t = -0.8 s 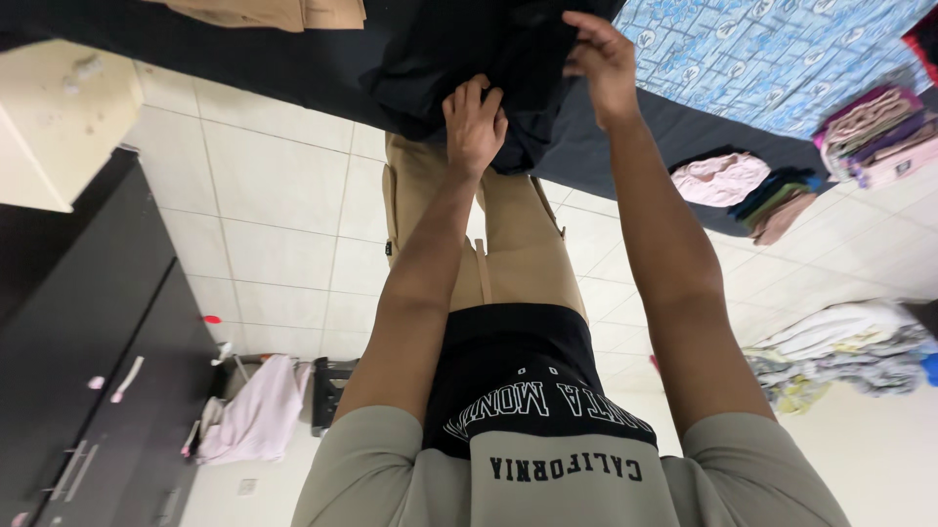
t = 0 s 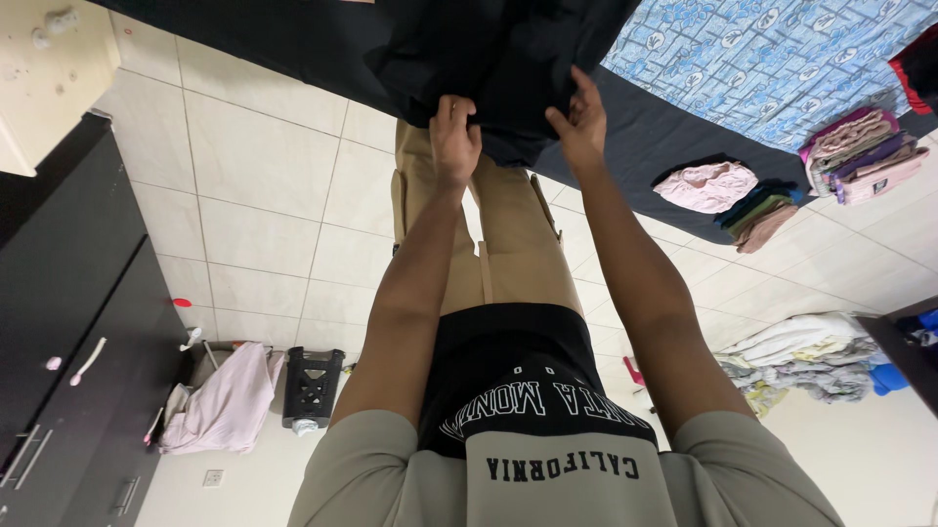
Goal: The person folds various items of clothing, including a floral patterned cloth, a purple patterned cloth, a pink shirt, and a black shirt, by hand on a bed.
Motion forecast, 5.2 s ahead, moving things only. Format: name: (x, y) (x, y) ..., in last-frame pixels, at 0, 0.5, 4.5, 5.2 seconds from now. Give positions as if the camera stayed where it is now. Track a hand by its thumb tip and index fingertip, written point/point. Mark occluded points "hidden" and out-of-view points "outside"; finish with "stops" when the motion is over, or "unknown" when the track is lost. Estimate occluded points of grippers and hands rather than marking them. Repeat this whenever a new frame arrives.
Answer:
black shirt: (498, 66) (487, 70) outside (498, 26)
right hand: (550, 114)/(574, 69) (563, 43)/(575, 24) (640, 12)/outside (532, 128)/(532, 116)

